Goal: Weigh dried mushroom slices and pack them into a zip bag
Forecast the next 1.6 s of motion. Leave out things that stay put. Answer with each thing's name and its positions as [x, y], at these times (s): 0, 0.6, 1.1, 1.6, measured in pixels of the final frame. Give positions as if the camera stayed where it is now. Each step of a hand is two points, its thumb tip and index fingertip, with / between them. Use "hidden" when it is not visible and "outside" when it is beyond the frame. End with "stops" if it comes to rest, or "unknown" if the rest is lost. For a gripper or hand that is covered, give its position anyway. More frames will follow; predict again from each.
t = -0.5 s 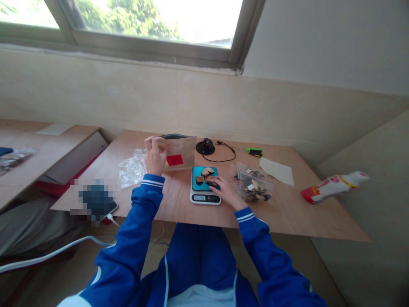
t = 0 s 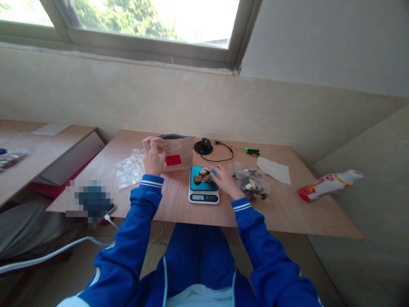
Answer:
right hand: [210, 174]/[206, 169] [201, 166]/[198, 166] [201, 164]/[197, 164] [206, 138]/[201, 137]

